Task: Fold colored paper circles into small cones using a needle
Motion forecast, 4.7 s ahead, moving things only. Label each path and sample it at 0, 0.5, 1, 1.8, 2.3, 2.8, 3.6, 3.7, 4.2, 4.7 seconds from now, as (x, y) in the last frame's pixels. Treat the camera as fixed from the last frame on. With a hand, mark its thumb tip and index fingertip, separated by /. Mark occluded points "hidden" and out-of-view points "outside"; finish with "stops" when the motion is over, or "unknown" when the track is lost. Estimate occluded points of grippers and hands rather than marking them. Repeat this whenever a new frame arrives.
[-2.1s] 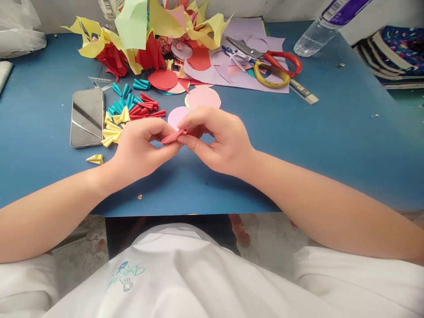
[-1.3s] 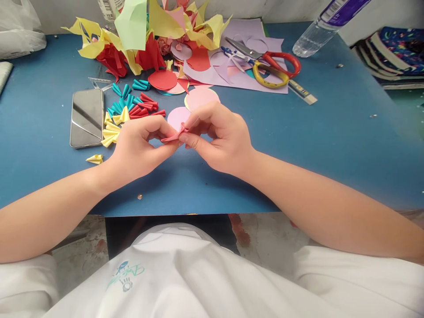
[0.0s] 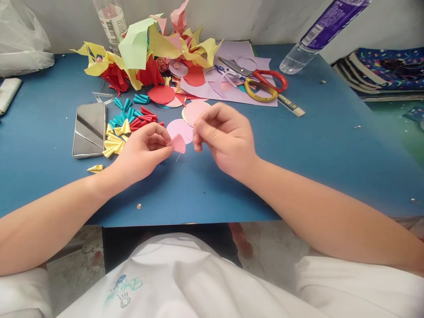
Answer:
long thin metal needle: (187, 143) (176, 152) (179, 146) (184, 137) hidden hidden (178, 152) (179, 151) (178, 154) (175, 157)
left hand: (182, 151)/(168, 144) (189, 149)/(175, 140) (190, 150)/(183, 136) (187, 152)/(172, 137) (186, 153)/(171, 135) (182, 151)/(171, 134) (190, 159)/(176, 139) (192, 159)/(177, 139) (192, 158)/(177, 142) (194, 159)/(179, 145)
right hand: (190, 120)/(200, 128) (175, 141)/(186, 137) (173, 149)/(190, 142) (168, 149)/(186, 144) (167, 159)/(177, 148) (168, 157)/(174, 152) (165, 161)/(174, 155) (166, 160)/(174, 154) (163, 161)/(173, 153) (165, 164)/(175, 158)

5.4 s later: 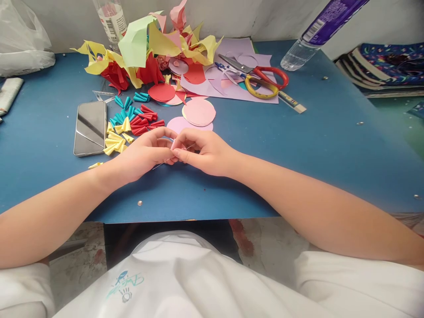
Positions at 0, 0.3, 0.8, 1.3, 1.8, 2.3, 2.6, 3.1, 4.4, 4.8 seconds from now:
left hand: (193, 156)/(180, 142) (188, 159)/(179, 142) (183, 160)/(179, 145) (182, 161)/(180, 147) (181, 161)/(181, 148) (183, 163)/(181, 148) (183, 163)/(181, 148) (182, 164)/(180, 148) (185, 164)/(182, 149) (178, 161)/(181, 149)
right hand: (166, 161)/(176, 155) (166, 161)/(176, 155) (168, 160)/(176, 157) (168, 159)/(177, 159) (167, 165)/(178, 160) (166, 164)/(178, 161) stops

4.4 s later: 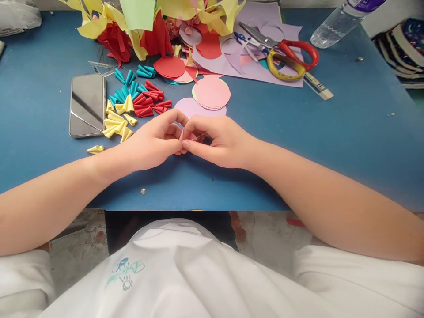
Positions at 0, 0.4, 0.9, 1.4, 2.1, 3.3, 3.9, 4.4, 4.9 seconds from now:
left hand: (193, 150)/(190, 134) (185, 147)/(190, 134) (185, 148)/(189, 136) (184, 149)/(189, 137) (179, 150)/(188, 141) unknown

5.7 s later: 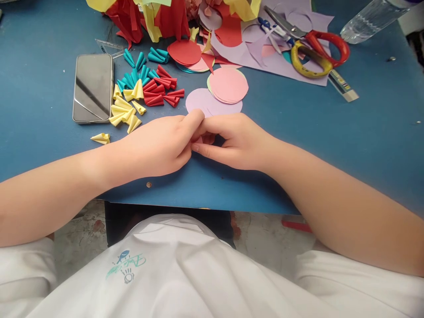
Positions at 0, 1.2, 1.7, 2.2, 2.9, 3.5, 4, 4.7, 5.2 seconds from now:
folded pink paper piece: (197, 140) (196, 133) (198, 124) (202, 124) (203, 122) (203, 124) (204, 123) (197, 140) (197, 142)
left hand: (185, 146)/(194, 141) (201, 135)/(199, 122) (211, 126)/(197, 126) (202, 126)/(196, 126) (194, 121)/(197, 124) (193, 120)/(197, 124) (197, 123)/(198, 126) (186, 140)/(187, 143) (188, 141)/(188, 144)
right hand: (190, 149)/(192, 152) (188, 142)/(194, 132) (187, 129)/(199, 127) (186, 130)/(202, 127) (187, 133)/(205, 129) (192, 130)/(200, 130) (190, 134)/(204, 130) (192, 150)/(207, 145) (197, 146)/(205, 146)

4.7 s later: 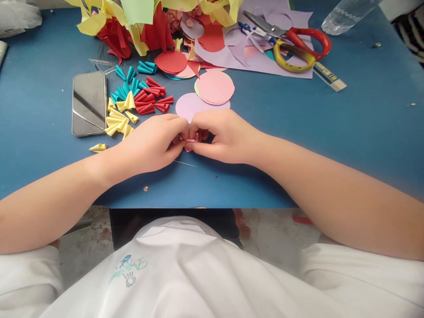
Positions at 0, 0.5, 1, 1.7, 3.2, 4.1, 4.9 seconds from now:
folded pink paper piece: (189, 143) (189, 145) (189, 141) (188, 131) stops
left hand: (180, 143)/(181, 146) (180, 144)/(182, 147) (185, 141)/(182, 145) (198, 125)/(182, 132) (195, 132)/(186, 126) (186, 130)/(189, 132) (187, 132)/(190, 131)
right hand: (184, 153)/(198, 147) (189, 149)/(197, 148) (187, 144)/(195, 145) (184, 131)/(189, 132) (175, 133)/(189, 131) (180, 130)/(187, 132) (181, 132)/(188, 135)

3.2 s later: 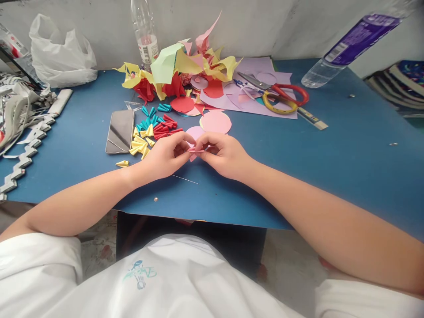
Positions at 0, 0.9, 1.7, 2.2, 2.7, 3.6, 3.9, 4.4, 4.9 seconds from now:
folded pink paper piece: (195, 154) (193, 154) (194, 155) (186, 140) (193, 144) (185, 134) (181, 131) (186, 131) (191, 137)
long thin metal needle: (185, 179) (185, 179) (185, 179) (185, 179) (185, 179) (185, 179) (182, 166) (201, 145) (211, 132)
left hand: (200, 155)/(194, 150) (193, 153)/(196, 155) (194, 154)/(197, 154) (186, 140)/(186, 138) (207, 147)/(194, 146) (195, 135)/(188, 131) (193, 135)/(183, 129) (192, 138)/(180, 136) (201, 142)/(185, 140)
right hand: (185, 155)/(196, 154) (189, 153)/(194, 155) (190, 155)/(195, 157) (195, 142)/(203, 140) (189, 151)/(193, 151) (189, 165)/(189, 168) (191, 166)/(191, 170) (195, 143)/(197, 141) (192, 141)/(202, 137)

